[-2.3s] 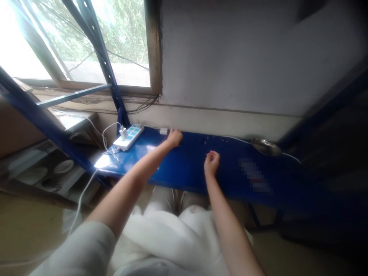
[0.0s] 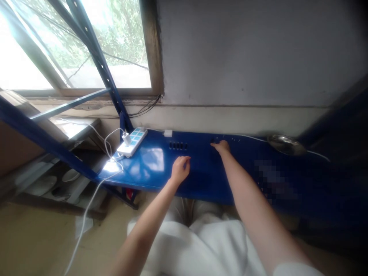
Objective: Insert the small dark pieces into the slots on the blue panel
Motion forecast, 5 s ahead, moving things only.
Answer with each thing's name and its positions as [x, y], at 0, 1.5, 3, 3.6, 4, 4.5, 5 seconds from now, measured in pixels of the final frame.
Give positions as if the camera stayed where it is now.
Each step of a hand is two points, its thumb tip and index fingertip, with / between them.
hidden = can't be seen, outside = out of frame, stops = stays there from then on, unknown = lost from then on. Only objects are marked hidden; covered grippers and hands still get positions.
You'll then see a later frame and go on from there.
small dark USB-like stick: [215, 143] [193, 160] stops
right hand: [210, 144]/[216, 142] [195, 162]/[192, 160] [198, 158]/[196, 155] [198, 159]/[197, 154] [199, 160]/[198, 153] [199, 161]/[197, 154] [198, 157]/[198, 155]

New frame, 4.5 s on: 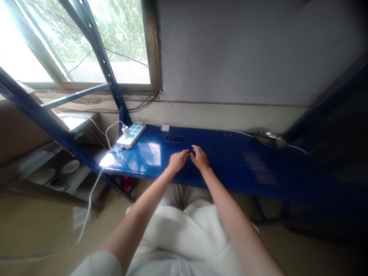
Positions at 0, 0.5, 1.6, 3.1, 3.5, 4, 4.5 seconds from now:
small dark USB-like stick: [190, 151] [189, 149] [187, 141] stops
left hand: [187, 155]/[188, 151] [187, 153]/[187, 148] [173, 147]/[175, 146] [172, 147]/[175, 151] stops
right hand: [193, 152]/[191, 146] [192, 148]/[192, 147] [189, 142]/[192, 138] [213, 154]/[211, 153] [213, 154]/[211, 154] [210, 153]/[209, 153] [188, 139]/[189, 131]

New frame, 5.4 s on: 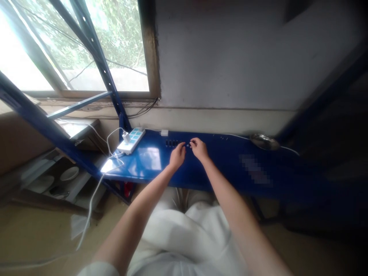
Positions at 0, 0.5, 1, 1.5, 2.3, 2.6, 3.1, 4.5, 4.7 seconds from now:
small dark USB-like stick: [189, 144] [191, 141] [189, 141] [189, 141] [187, 140] [186, 141] [185, 140] [185, 139] [197, 142]
left hand: [184, 148]/[186, 144] [190, 144]/[191, 143] [194, 142]/[191, 146] [189, 143]/[187, 139] [189, 142]/[188, 140] [188, 141]/[187, 145] [186, 138]/[181, 150] [184, 137]/[184, 150] [187, 141]/[185, 135]
right hand: [191, 143]/[189, 142] [193, 140]/[196, 139] [193, 138]/[187, 137] [191, 140]/[191, 137] [198, 137]/[197, 147] [197, 137]/[197, 147] [197, 138]/[196, 148] [197, 138]/[197, 147] [200, 138]/[199, 146]

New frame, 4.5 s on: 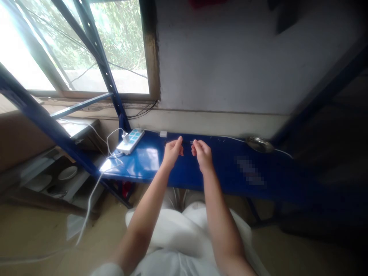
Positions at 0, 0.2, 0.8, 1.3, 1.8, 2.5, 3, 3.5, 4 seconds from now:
small dark USB-like stick: [182, 140] [194, 143] [189, 143] [191, 141] [183, 143] [191, 146] [197, 143] stops
left hand: [182, 138]/[182, 151] [184, 142]/[183, 136] [180, 139]/[179, 146] [173, 138]/[173, 145] [182, 142]/[182, 147] [176, 146]/[180, 149] [173, 156]/[176, 160] [175, 157]/[177, 162] [175, 157]/[178, 162]
right hand: [194, 140]/[194, 148] [197, 139]/[195, 147] [191, 144]/[190, 145] [194, 144]/[194, 145] [183, 148]/[183, 149] [190, 148]/[193, 149] [196, 144]/[197, 146] [197, 145]/[198, 146] [200, 148]/[198, 147]

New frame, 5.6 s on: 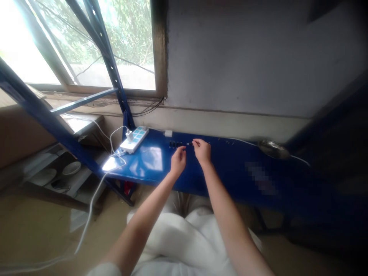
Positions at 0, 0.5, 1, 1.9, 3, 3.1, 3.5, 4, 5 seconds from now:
small dark USB-like stick: [190, 143] [194, 144] [195, 145] [177, 156] [205, 147] stops
left hand: [184, 152]/[186, 148] [195, 147]/[196, 146] [193, 144]/[190, 143] [177, 157]/[175, 156] [204, 149]/[204, 149] [204, 149]/[204, 149] [204, 150]/[203, 150] [190, 153]/[191, 152] [173, 153]/[174, 154]
right hand: [194, 142]/[192, 140] [196, 141]/[197, 140] [199, 141]/[194, 141] [189, 161]/[189, 161] [208, 151]/[208, 152] [207, 151]/[208, 152] [207, 151]/[207, 151] [204, 150]/[203, 151] [182, 149]/[182, 149]

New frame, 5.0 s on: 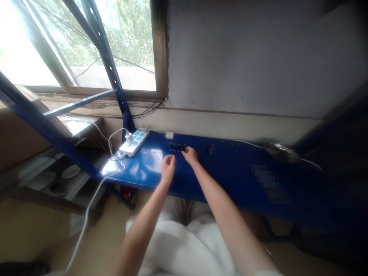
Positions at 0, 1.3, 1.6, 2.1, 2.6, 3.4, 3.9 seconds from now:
small dark USB-like stick: [183, 149] [206, 148] [207, 147] [205, 146] [198, 145] [214, 152] [209, 156]
left hand: [174, 157]/[175, 157] [203, 145]/[200, 143] [200, 143]/[196, 143] [193, 142]/[188, 141] [198, 148]/[196, 149] [181, 157]/[181, 158] [181, 164]/[182, 165]
right hand: [183, 151]/[183, 151] [214, 144]/[212, 145] [213, 146]/[210, 145] [213, 150]/[210, 148] [200, 151]/[198, 150] [213, 151]/[215, 153] [208, 156]/[208, 157]

